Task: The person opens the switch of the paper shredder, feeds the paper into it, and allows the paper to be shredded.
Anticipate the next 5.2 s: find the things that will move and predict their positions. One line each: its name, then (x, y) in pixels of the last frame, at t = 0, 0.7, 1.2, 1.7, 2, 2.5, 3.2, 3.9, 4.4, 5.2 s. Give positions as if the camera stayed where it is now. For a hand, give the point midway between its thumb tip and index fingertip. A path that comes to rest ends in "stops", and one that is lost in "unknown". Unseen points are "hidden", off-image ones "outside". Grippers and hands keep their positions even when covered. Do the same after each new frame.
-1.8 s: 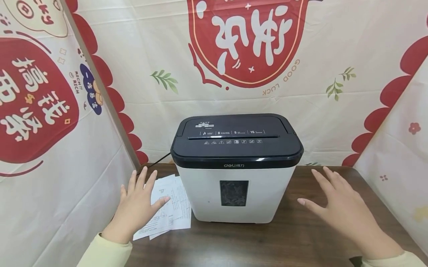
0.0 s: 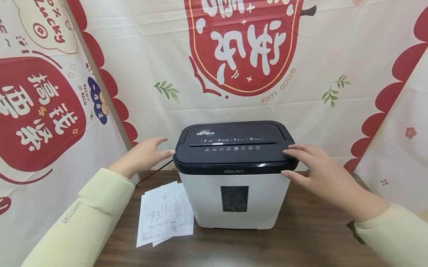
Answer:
left hand: (177, 144) (190, 134) (199, 129) (205, 129) (206, 132) (206, 133) (209, 135) (209, 130) (207, 124) (182, 129)
right hand: (291, 164) (283, 162) (282, 163) (282, 164) (282, 163) (280, 162) (281, 163) (281, 164) (278, 161) (264, 167)

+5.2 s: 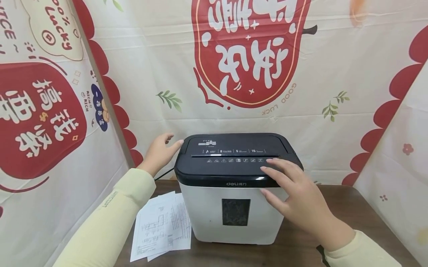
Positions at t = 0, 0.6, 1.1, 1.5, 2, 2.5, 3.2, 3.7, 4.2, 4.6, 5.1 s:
left hand: (185, 138) (167, 157) (158, 177) (153, 191) (149, 205) (146, 217) (145, 224) (148, 230) stops
right hand: (269, 178) (258, 195) (251, 209) (246, 216) (240, 223) (234, 230) (225, 237) stops

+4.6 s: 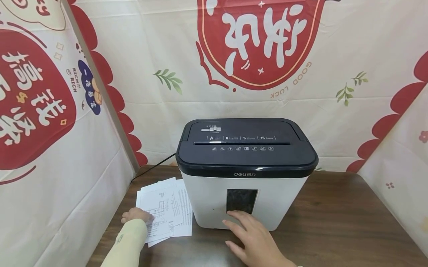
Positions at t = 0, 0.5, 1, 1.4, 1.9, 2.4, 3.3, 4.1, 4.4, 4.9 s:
paper sheet with technical drawing: (155, 211) (155, 210) (153, 210) (152, 211) (153, 211) (150, 213) (143, 213) (139, 208) (148, 205) (184, 205)
left hand: (152, 219) (153, 219) (149, 219) (147, 220) (145, 220) (143, 218) (137, 216) (135, 212) (143, 206) (174, 202)
right hand: (230, 232) (231, 232) (234, 232) (234, 233) (238, 233) (243, 232) (250, 229) (255, 222) (259, 219) (265, 212)

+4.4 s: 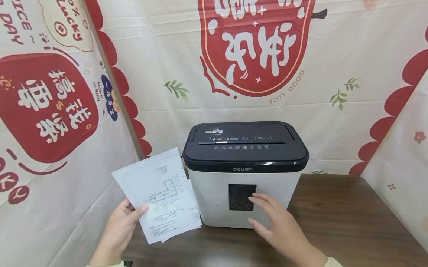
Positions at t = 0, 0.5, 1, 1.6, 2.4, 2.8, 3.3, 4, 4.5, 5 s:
paper sheet with technical drawing: (158, 197) (189, 194) (216, 194) (235, 186) (244, 159) (244, 139) (243, 117) (243, 103) (238, 101) (236, 104)
left hand: (154, 199) (180, 194) (204, 191) (219, 181) (223, 160) (224, 142) (222, 120) (225, 108) stops
right hand: (256, 210) (260, 201) (265, 187) (270, 183) (276, 147) (277, 125) (273, 103) (272, 91) (265, 90) (263, 94)

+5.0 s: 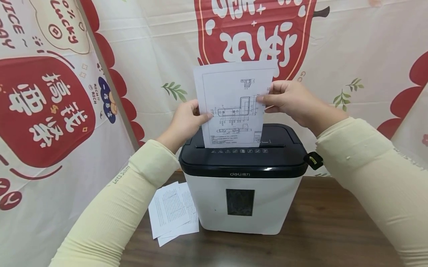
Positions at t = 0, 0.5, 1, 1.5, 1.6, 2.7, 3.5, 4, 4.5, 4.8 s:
paper sheet with technical drawing: (233, 107) (234, 114) (235, 121) (236, 124) (237, 126) (238, 136) (240, 144) hidden hidden hidden
left hand: (219, 112) (220, 117) (221, 124) (223, 128) (223, 128) (219, 136) (222, 140) (214, 139) (198, 138) (186, 141)
right hand: (261, 96) (261, 103) (259, 113) (261, 116) (261, 117) (265, 128) (266, 131) (268, 134) (278, 134) (286, 138)

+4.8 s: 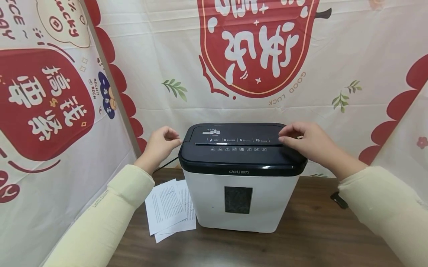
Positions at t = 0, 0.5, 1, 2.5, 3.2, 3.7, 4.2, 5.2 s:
left hand: (187, 139) (174, 150) (166, 163) (149, 203) (158, 210) (159, 210) (157, 211) (155, 211)
right hand: (286, 138) (295, 149) (296, 157) (301, 167) stops

